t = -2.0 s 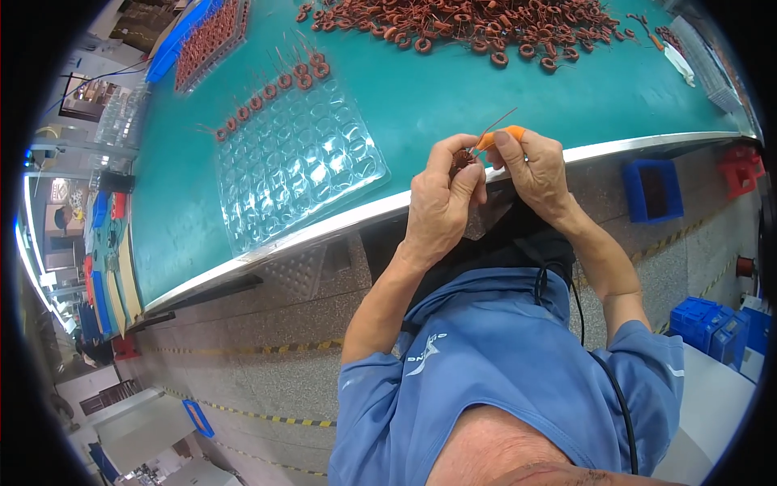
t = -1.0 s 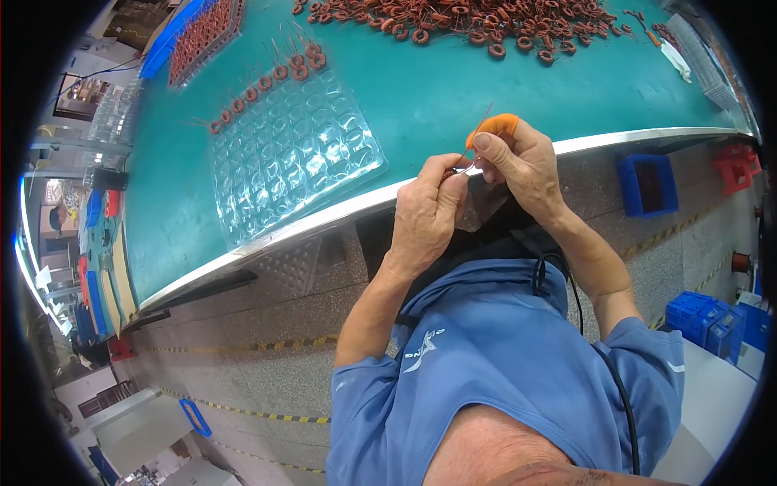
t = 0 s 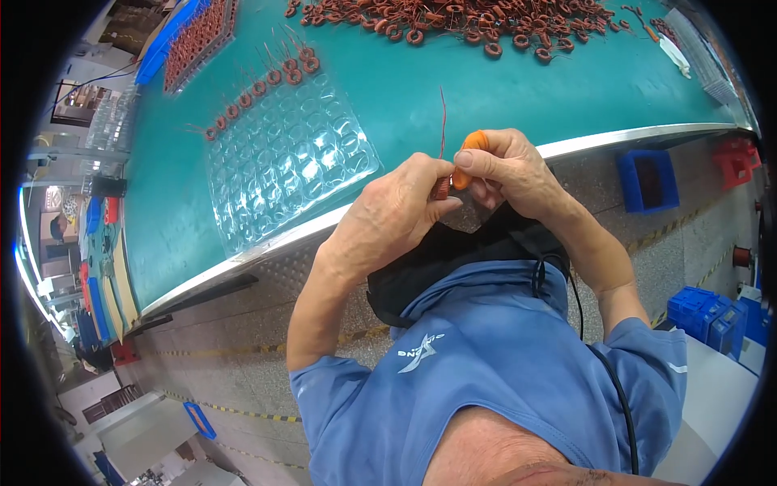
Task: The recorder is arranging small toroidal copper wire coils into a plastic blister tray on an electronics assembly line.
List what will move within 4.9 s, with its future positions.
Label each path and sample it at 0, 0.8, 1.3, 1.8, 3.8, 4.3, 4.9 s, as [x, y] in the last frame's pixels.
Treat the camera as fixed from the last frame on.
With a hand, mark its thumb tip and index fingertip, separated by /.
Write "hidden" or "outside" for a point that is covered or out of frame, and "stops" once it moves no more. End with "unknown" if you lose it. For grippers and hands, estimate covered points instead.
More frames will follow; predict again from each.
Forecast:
toroidal copper wire coil: [442, 186] [446, 165] [430, 153] [312, 63] [317, 78] stops
toroidal copper wire coil: hidden hidden hidden hidden [423, 116] [421, 124] [415, 135]
left hand: [451, 202]/[447, 170] [451, 159]/[459, 148] [436, 143]/[436, 133] [375, 142]/[370, 133] [425, 119]/[439, 98] [442, 125]/[439, 102] [421, 140]/[418, 114]
right hand: [460, 153]/[462, 174] [467, 137]/[455, 132] [446, 132]/[443, 113] [316, 44]/[309, 41] [495, 60]/[471, 43] [485, 112]/[459, 90] [452, 107]/[464, 105]

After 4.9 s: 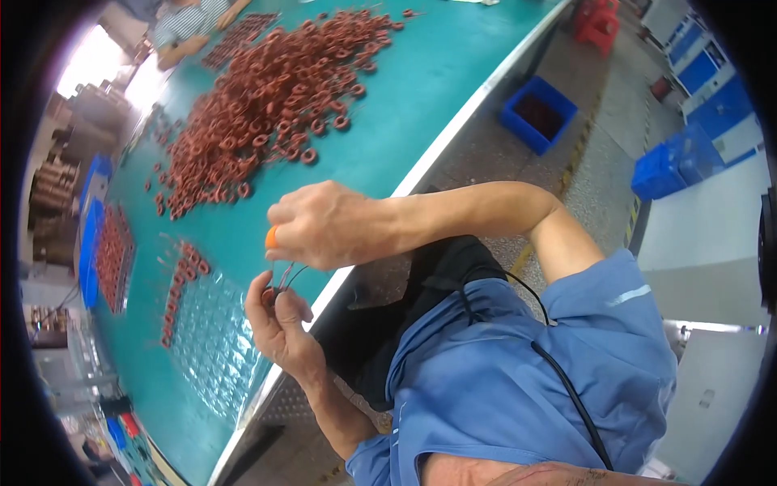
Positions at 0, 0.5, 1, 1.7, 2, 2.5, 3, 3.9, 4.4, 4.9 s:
toroidal copper wire coil: [271, 296] [264, 299] [264, 295] [261, 301] [264, 301] [287, 297] [285, 308] [286, 313] [275, 318] [289, 317]
left hand: [280, 293]/[267, 274] [258, 295]/[259, 284] [257, 293]/[261, 283] [269, 295]/[260, 282] [273, 290]/[264, 281] [260, 295]/[300, 287] [257, 303]/[299, 304] [288, 325]/[277, 296] [287, 319]/[268, 301] [301, 318]/[275, 300]
right hand: [276, 261]/[286, 249] [264, 264]/[269, 272] [270, 256]/[274, 267] [283, 270]/[284, 262] [273, 241]/[281, 265] [275, 248]/[283, 239] [267, 247]/[267, 246] [260, 243]/[269, 267] [278, 278]/[297, 290] [279, 296]/[297, 298]

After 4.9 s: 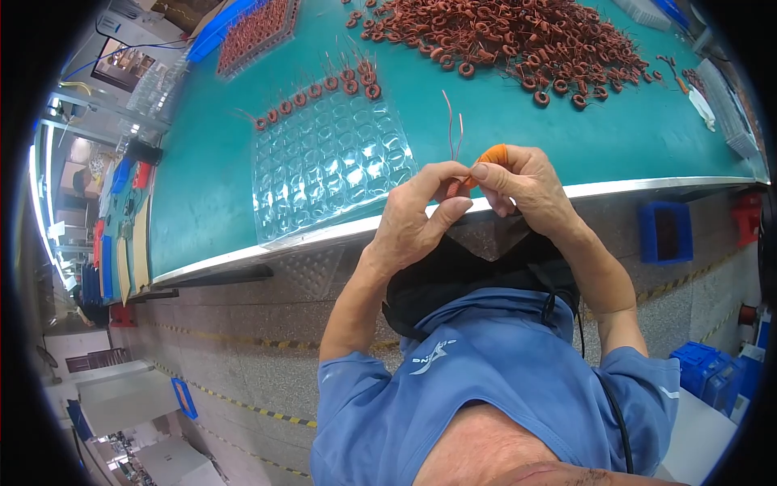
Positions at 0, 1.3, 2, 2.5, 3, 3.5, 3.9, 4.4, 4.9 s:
toroidal copper wire coil: [455, 188] [474, 183] [465, 192] [324, 117] [318, 96] [343, 98] [351, 101] stops
left hand: [465, 198]/[454, 165] [478, 192]/[470, 174] [453, 194]/[459, 181] [325, 108]/[329, 104] [319, 85]/[321, 85] [339, 91]/[339, 91] [347, 95]/[345, 93] [347, 95]/[342, 91] [568, 422]/[672, 210]
right hand: [476, 164]/[474, 181] [489, 166]/[495, 170] [472, 162]/[460, 141] [529, 137]/[521, 131] [529, 142]/[520, 139] stops

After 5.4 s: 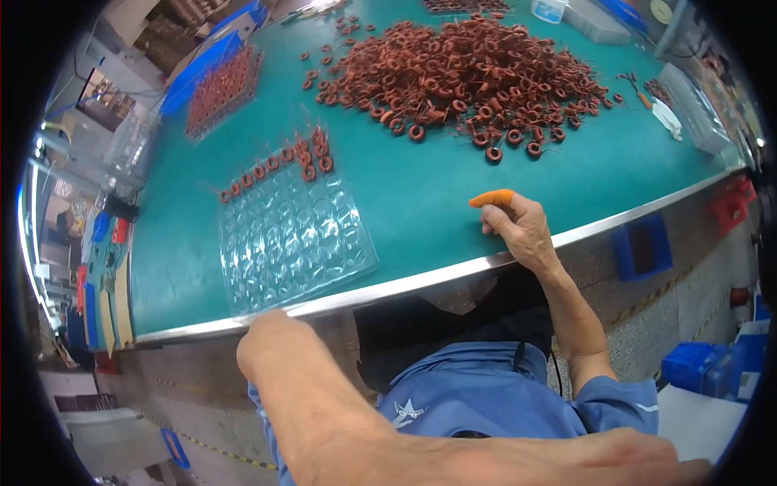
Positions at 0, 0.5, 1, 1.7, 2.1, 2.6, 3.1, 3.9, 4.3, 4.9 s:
left hand: outside/[634, 314] [586, 443]/[673, 307] [544, 438]/[672, 312] [322, 469]/[440, 340] [278, 483]/[386, 359] outside/[345, 385] outside/[347, 385] [318, 467]/[348, 374] [339, 450]/[364, 361] [402, 437]/[425, 359]

